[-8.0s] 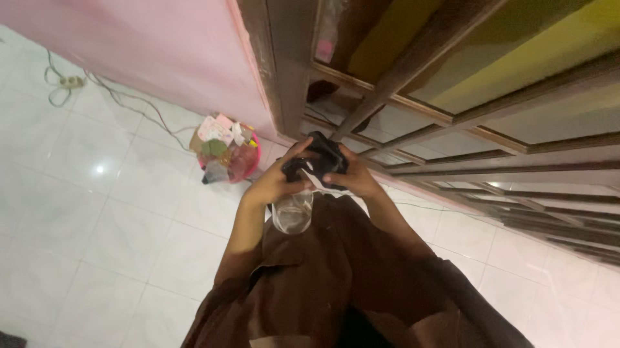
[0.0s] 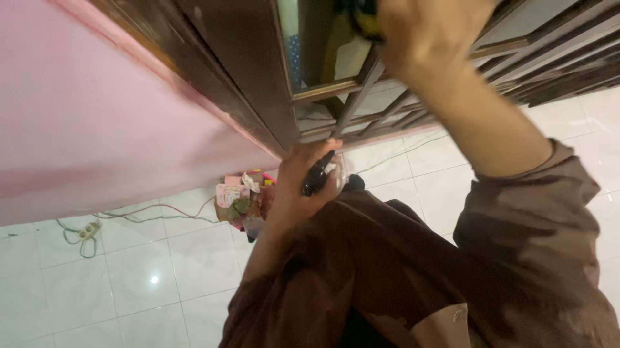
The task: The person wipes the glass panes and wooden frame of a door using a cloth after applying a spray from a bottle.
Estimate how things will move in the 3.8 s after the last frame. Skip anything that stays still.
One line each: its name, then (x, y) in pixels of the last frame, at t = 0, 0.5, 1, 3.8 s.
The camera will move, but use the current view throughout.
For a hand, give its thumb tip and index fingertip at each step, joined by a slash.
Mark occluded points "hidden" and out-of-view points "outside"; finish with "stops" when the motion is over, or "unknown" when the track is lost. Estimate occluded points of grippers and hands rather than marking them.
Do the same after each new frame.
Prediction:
clear spray bottle with black trigger: (323, 174) (312, 177) (309, 185) (349, 162)
dark grey and yellow cloth: (364, 17) (330, 24) (306, 38) (459, 13)
left hand: (336, 174)/(335, 144) (324, 176)/(319, 145) (324, 183)/(315, 154) (358, 161)/(356, 129)
right hand: (409, 5)/(402, 10) (370, 2)/outside (347, 20)/(335, 15) (427, 12)/(430, 8)

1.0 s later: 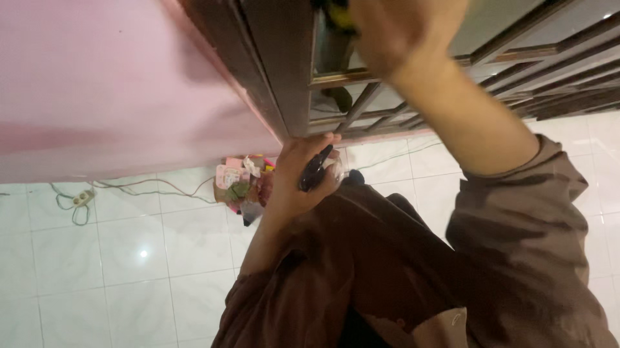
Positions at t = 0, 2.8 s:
clear spray bottle with black trigger: (321, 169) (362, 150)
dark grey and yellow cloth: (335, 14) (502, 1)
left hand: (336, 169)/(330, 138) (371, 150)/(374, 117)

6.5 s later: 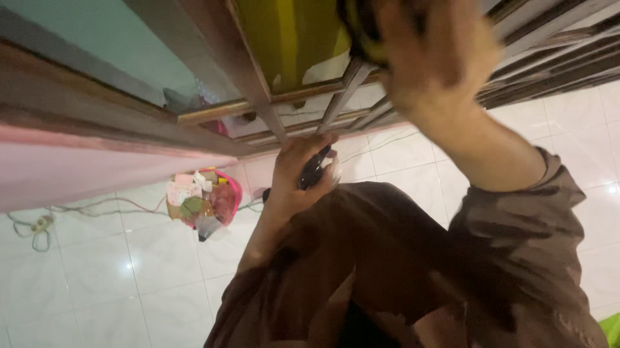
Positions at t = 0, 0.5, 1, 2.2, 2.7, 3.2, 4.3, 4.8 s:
clear spray bottle with black trigger: (318, 169) (312, 175) (295, 175) (291, 179) (294, 175) (280, 185) (261, 191) (261, 193)
dark grey and yellow cloth: (362, 31) (312, 44) (255, 59) hidden (325, 78) (343, 54) (290, 101) (265, 91)
left hand: (332, 169)/(328, 141) (326, 173)/(318, 146) (308, 174)/(303, 147) (305, 179)/(304, 151) (306, 177)/(304, 147) (293, 185)/(288, 156) (274, 190)/(268, 161) (274, 190)/(265, 161)

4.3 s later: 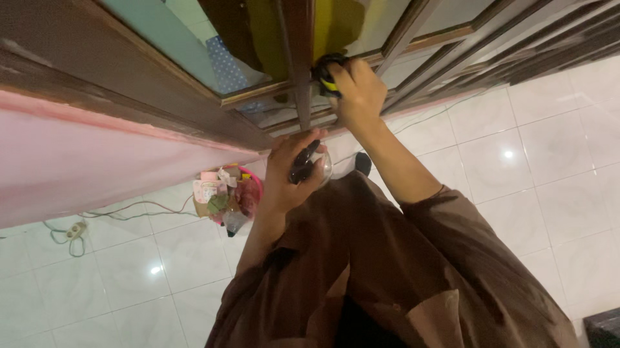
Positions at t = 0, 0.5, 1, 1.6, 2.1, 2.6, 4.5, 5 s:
clear spray bottle with black trigger: (310, 163) (311, 165) (297, 174) (306, 168) (333, 148) (335, 147) (351, 139) (390, 123)
dark grey and yellow cloth: (327, 74) (310, 60) (282, 35) (328, 59) (366, 30) outside hidden hidden
left hand: (321, 162)/(317, 132) (322, 162)/(315, 131) (308, 171)/(298, 143) (319, 166)/(313, 136) (345, 146)/(343, 114) (348, 146)/(344, 115) (362, 136)/(357, 104) (401, 121)/(400, 90)

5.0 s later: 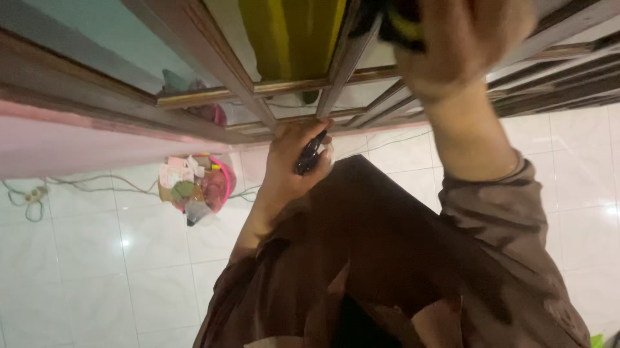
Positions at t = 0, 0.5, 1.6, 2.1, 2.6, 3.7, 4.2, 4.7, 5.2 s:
clear spray bottle with black trigger: (314, 155) (299, 165) (183, 162) (211, 159) (255, 161) (263, 179) (260, 187) (269, 191) (265, 191)
dark grey and yellow cloth: hidden outside (188, 47) hidden hidden (244, 77) (248, 69) (250, 77) (283, 96)
left hand: (327, 153)/(325, 124) (314, 157)/(301, 131) (201, 161)/(193, 132) (225, 163)/(222, 133) (271, 160)/(264, 131) (277, 173)/(264, 147) (274, 182)/(260, 158) (282, 186)/(270, 162) (278, 189)/(271, 161)

